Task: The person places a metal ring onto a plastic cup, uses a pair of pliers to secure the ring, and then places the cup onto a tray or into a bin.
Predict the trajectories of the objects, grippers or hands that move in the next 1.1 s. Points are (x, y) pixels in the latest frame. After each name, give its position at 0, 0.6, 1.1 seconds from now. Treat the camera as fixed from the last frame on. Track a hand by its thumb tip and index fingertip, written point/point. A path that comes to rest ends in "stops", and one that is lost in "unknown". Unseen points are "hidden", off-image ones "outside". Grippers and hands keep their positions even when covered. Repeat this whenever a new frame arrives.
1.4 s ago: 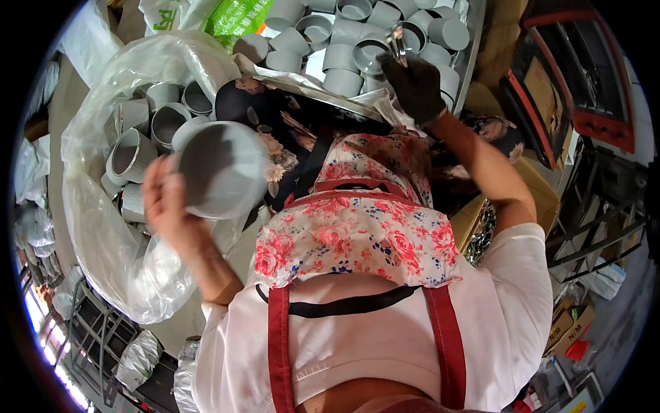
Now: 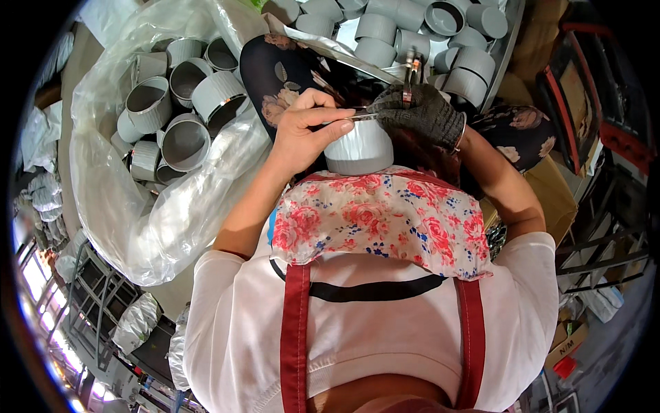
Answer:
grey plastic cup: (358, 146) (362, 132) (368, 170)
bunch of metal rings: (411, 77) (428, 102) (378, 109)
single metal ring: (358, 116) (363, 124) (368, 168)
left hand: (346, 128)/(349, 113) (331, 104)/(348, 97) (350, 126)/(347, 126)
right hand: (386, 117)/(377, 108) (396, 134)/(390, 106) (384, 137)/(376, 127)

